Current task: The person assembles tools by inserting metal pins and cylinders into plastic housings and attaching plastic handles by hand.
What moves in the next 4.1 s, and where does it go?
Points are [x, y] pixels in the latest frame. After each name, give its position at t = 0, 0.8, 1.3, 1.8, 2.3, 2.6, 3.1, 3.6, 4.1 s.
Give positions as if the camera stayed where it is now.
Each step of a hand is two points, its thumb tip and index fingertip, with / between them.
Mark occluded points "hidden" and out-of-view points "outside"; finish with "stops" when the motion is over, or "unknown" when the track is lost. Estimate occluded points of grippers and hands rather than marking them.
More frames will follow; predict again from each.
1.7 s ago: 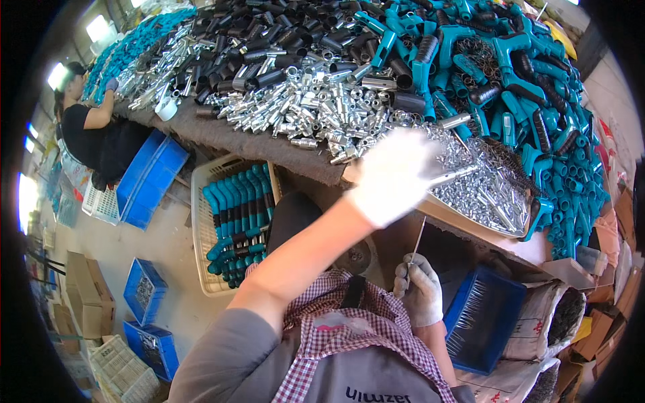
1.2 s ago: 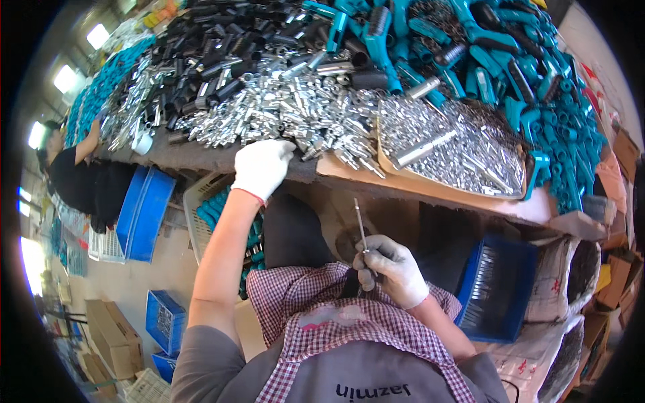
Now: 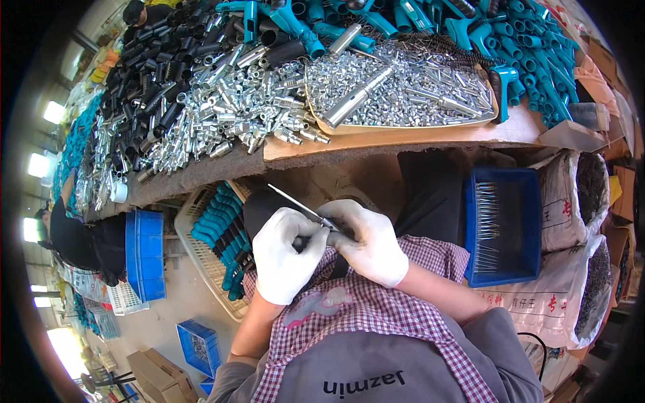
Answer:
thin metal pin with thick head: [307, 210] [310, 236] [312, 237] [309, 234] [317, 225] [323, 231] [364, 180] [347, 168] [318, 193]
slotted metal cylinder: [359, 96] [359, 96] [359, 96] [359, 96] [359, 96] [359, 96] [369, 87] [349, 186] [329, 212]
left hand: [321, 234]/[314, 233] [301, 243]/[306, 229] [296, 227]/[298, 232] [300, 229]/[301, 228] [305, 223]/[309, 226] [308, 219]/[308, 222] [362, 109]/[360, 88] [333, 207]/[339, 171] [311, 241]/[318, 222]
right hand: [331, 239]/[326, 211] [332, 255]/[323, 234] [329, 257]/[327, 236] [330, 255]/[327, 237] [337, 243]/[336, 228] [338, 238]/[336, 224] [376, 203]/[366, 202] [363, 205]/[353, 196] [337, 221]/[327, 213]

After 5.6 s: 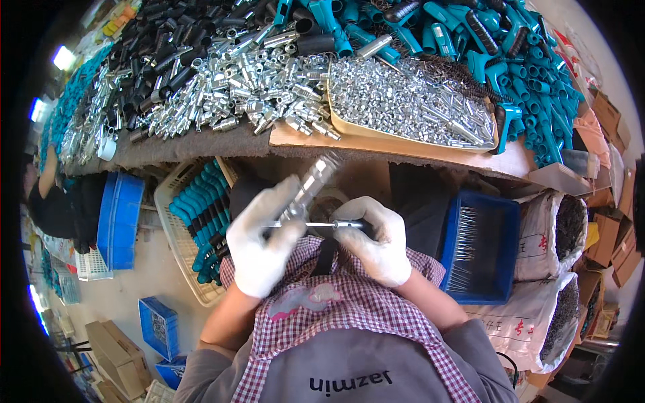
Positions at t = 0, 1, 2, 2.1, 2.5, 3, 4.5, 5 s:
thin metal pin with thick head: [319, 224] [317, 225] [384, 194] [395, 191] [370, 212] [364, 217] hidden hidden
slotted metal cylinder: [305, 193] [307, 196] [296, 210] [296, 217] [318, 233] [326, 234] [299, 221] [280, 219]
left hand: [298, 218]/[290, 183] [298, 224]/[290, 186] [295, 230]/[284, 202] [295, 237]/[287, 212] [314, 250]/[303, 228] [320, 251]/[321, 227] [300, 233]/[299, 212] [285, 232]/[282, 209]
right hand: [336, 231]/[337, 217] [337, 233]/[337, 216] [403, 200]/[400, 194] [416, 195]/[413, 190] [374, 219]/[375, 208] [366, 219]/[354, 203] [324, 16]/[321, 19] [285, 21]/[285, 20]

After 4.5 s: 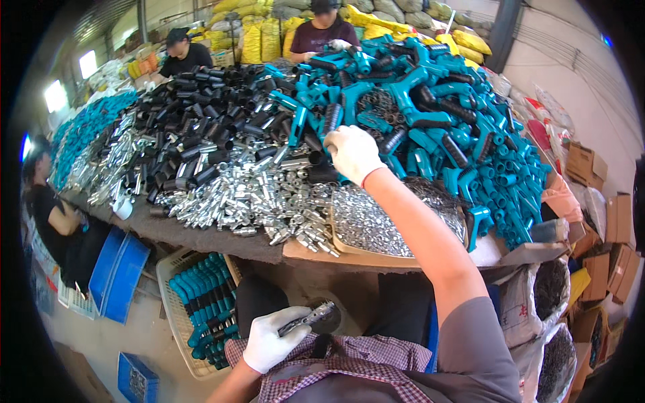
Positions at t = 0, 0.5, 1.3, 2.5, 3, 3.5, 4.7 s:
slotted metal cylinder: [306, 319] [293, 317] [320, 329] [358, 325] [345, 324] [334, 329] [330, 320]
teal plastic housing tube: hidden hidden [366, 320] [354, 328] [342, 327] [324, 332] [333, 320]
left hand: [307, 328]/[306, 312] [296, 327]/[293, 309] [326, 342]/[324, 318] [350, 347]/[351, 321] [336, 345]/[334, 320] [324, 346]/[321, 324] [324, 338]/[324, 313]
right hand: [331, 146]/[328, 147] [297, 140]/[296, 138] [378, 318]/[376, 306] [414, 242]/[412, 240] [401, 261]/[401, 254] [349, 329]/[346, 324] [377, 239]/[380, 234]

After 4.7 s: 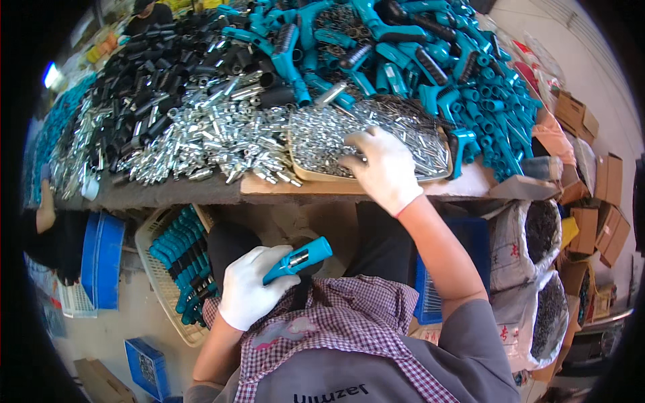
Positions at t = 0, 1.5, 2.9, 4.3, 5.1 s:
slotted metal cylinder: [297, 259] [294, 254] hidden [242, 288] [260, 301]
teal plastic housing tube: [300, 259] [294, 253] [309, 256] [236, 226] [278, 244]
black plastic sleeve: hidden hidden hidden [271, 81] [328, 202]
left hand: [294, 282]/[290, 252] [282, 276]/[277, 235] [296, 283]/[294, 257] [220, 251]/[238, 220] [264, 266]/[277, 240]
right hand: [343, 160]/[347, 154] [308, 221]/[305, 214] [351, 148]/[359, 143] [265, 88]/[276, 76] [349, 213]/[337, 183]

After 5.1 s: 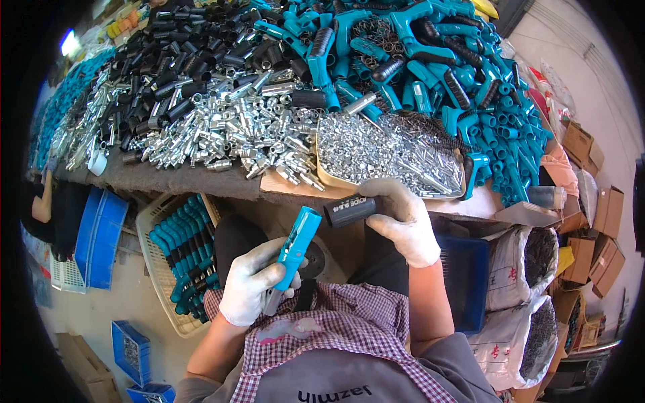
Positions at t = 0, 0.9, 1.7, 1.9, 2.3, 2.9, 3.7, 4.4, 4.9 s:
slotted metal cylinder: [273, 301] [298, 309] [311, 303] [313, 303] hidden hidden hidden hidden hidden
teal plastic housing tube: [297, 246] [331, 262] [328, 269] [325, 279] [330, 266] [320, 253] [319, 261] [302, 264] [258, 284]
black plastic sleeve: [351, 210] [364, 214] [347, 230] [338, 242] [334, 264] [324, 250] [330, 255] [318, 256] [285, 275]
metal coil spring: hidden hidden hidden hidden hidden [468, 149] [359, 232] [347, 233] hidden
teal pistol-grip handle: [475, 169] [475, 169] [475, 169] [475, 169] [475, 169] [475, 169] [477, 170] [427, 229] [349, 266]
left hand: [284, 267]/[293, 242] [319, 278]/[321, 256] [320, 261]/[339, 251] [338, 264]/[335, 233] [340, 284]/[326, 249] [334, 269]/[318, 236] [341, 284]/[319, 238] [327, 284]/[309, 238] [280, 302]/[279, 259]
right hand: [370, 223]/[361, 192] [372, 213]/[369, 183] [360, 234]/[353, 199] [346, 252]/[348, 218] [447, 165]/[447, 158] [466, 140]/[467, 136] [463, 174]/[488, 165] [441, 225]/[420, 210] [355, 275]/[336, 256]

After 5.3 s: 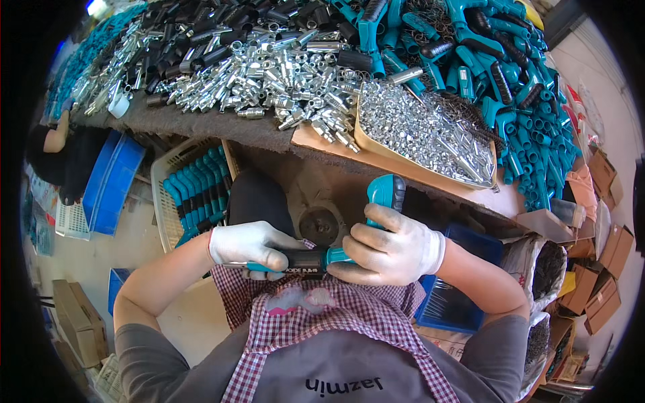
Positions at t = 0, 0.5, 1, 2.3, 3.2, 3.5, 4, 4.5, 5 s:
slotted metal cylinder: [235, 264] hidden hidden hidden [355, 187] [321, 204] [305, 215] [311, 231] [312, 231]
teal plastic housing tube: [262, 266] [282, 229] [265, 243] hidden [359, 223] [336, 229] [332, 231] [343, 242] [343, 242]
black plastic sleeve: [302, 261] [318, 243] [285, 243] [287, 217] [362, 252] [350, 256] hidden hidden hidden
teal pistol-grip handle: [379, 217] [374, 260] [378, 239] [327, 192] [370, 274] [367, 273] [418, 238] [416, 247] [424, 246]
metal nozzle tip: hidden hidden hidden hidden hidden [254, 125] [272, 198] [291, 223] [282, 217]
left hand: [289, 265]/[309, 253] [286, 258]/[309, 218] [271, 255]/[273, 233] [296, 241]/[294, 224] [253, 129]/[252, 111] [258, 130]/[255, 120] [284, 199]/[283, 195] [292, 242]/[300, 207] [291, 237]/[293, 214]
right hand: [361, 266]/[338, 262] [362, 257]/[338, 237] [402, 193]/[370, 162] [361, 247]/[350, 225] [362, 221]/[337, 202] [329, 233]/[315, 211] [318, 237]/[322, 206] [324, 252]/[321, 234] [324, 251]/[326, 229]

